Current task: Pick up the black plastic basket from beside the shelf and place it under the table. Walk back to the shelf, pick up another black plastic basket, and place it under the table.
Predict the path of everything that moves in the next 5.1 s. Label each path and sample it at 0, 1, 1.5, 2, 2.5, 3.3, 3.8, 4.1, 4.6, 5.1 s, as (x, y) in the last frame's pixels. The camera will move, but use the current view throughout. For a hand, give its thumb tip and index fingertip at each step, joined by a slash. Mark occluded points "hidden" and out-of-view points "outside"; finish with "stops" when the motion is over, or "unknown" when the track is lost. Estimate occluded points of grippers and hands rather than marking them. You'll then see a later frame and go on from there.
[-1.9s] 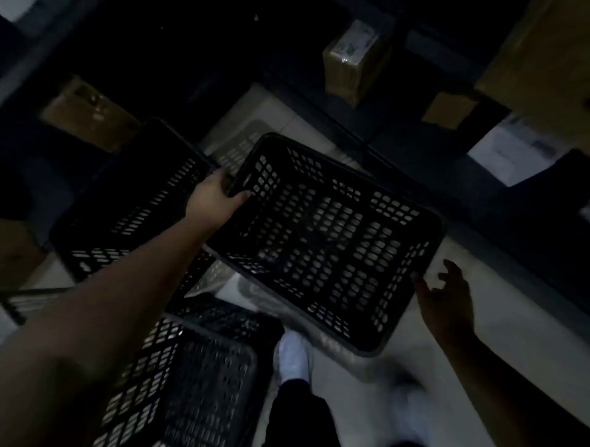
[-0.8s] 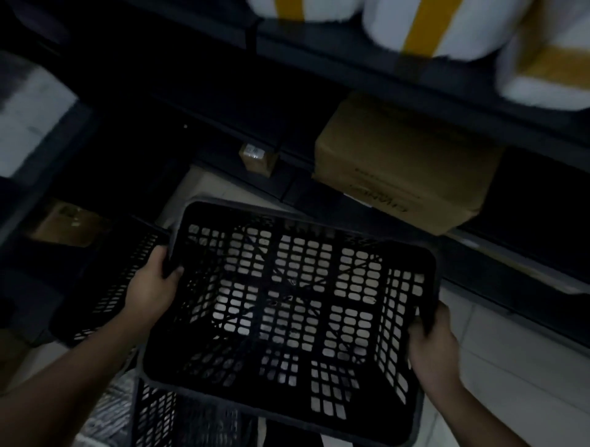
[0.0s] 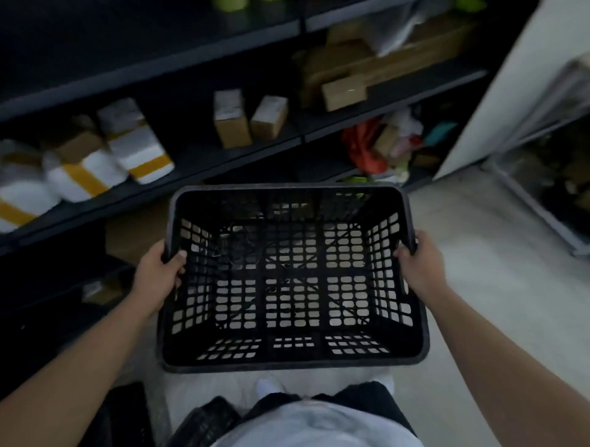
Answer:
shallow black plastic basket: (292, 277) (578, 218) outside (557, 242) (518, 246) (510, 246) (510, 246) (510, 246) hidden hidden
left hand: (181, 253)/(182, 247) (543, 120)/(547, 115) outside (548, 176)/(551, 168) (513, 197)/(514, 193) outside/(580, 146) (581, 89)/(561, 75) (506, 125)/(470, 113) (317, 411)/(286, 429) outside
right hand: (402, 246)/(403, 238) outside outside outside outside outside outside (574, 86)/(559, 74) (333, 216)/(310, 207) (156, 393)/(143, 386)

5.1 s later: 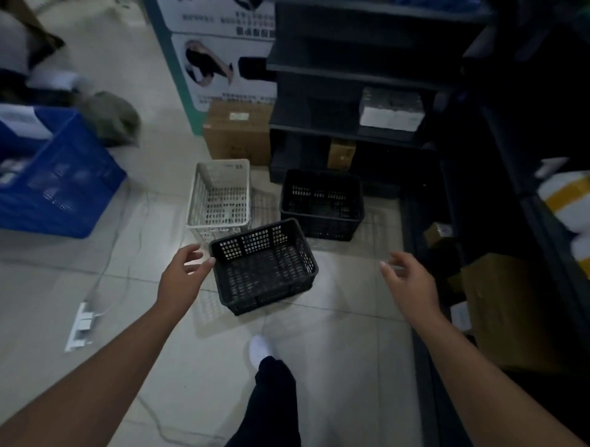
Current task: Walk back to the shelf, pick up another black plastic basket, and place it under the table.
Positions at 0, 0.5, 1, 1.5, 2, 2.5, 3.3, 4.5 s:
black plastic basket with slotted base: (264, 267) (264, 267) (262, 261) (269, 250) (309, 218) (429, 335) hidden hidden
left hand: (211, 258)/(201, 247) (224, 238)/(214, 235) (220, 269)/(209, 269) (221, 261)/(221, 259) (249, 196)/(252, 194) (369, 229)/(375, 230) outside unknown
right hand: (382, 263)/(388, 255) (316, 227)/(322, 224) (302, 243)/(305, 241) (316, 236)/(317, 237) (390, 231)/(394, 232) outside unknown

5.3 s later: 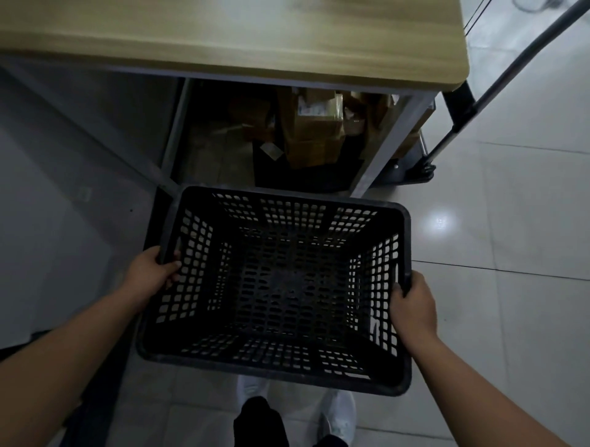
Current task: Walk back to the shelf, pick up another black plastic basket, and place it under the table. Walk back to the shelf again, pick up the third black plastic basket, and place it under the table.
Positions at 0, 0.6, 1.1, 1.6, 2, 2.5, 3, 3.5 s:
black plastic basket with slotted base: (281, 288) (278, 362) (278, 362) hidden hidden hidden hidden hidden
right hand: (397, 283)/(398, 277) (400, 222)/(400, 188) unknown

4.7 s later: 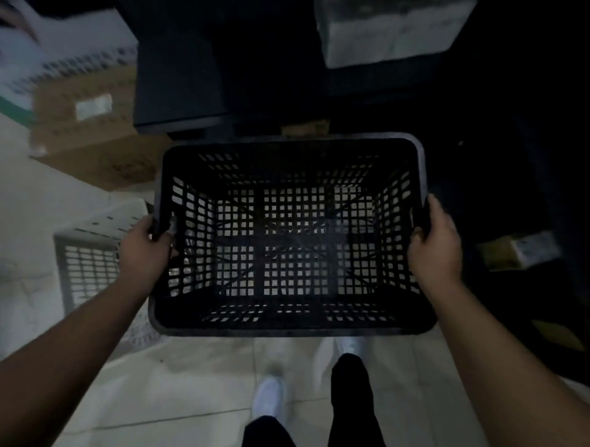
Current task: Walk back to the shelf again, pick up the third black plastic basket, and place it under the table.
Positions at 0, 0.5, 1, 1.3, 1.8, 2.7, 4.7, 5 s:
black plastic basket with square holes: (291, 236) outside hidden hidden hidden hidden hidden hidden

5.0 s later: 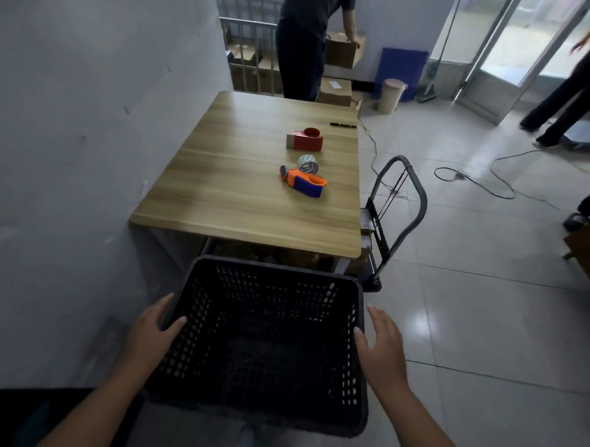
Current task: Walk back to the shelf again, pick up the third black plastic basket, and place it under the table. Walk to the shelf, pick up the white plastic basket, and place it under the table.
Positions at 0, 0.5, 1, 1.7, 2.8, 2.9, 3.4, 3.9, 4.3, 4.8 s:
left hand: (184, 322)/(172, 299) outside unknown
right hand: (358, 330)/(369, 306) (308, 397)/(313, 346) unknown

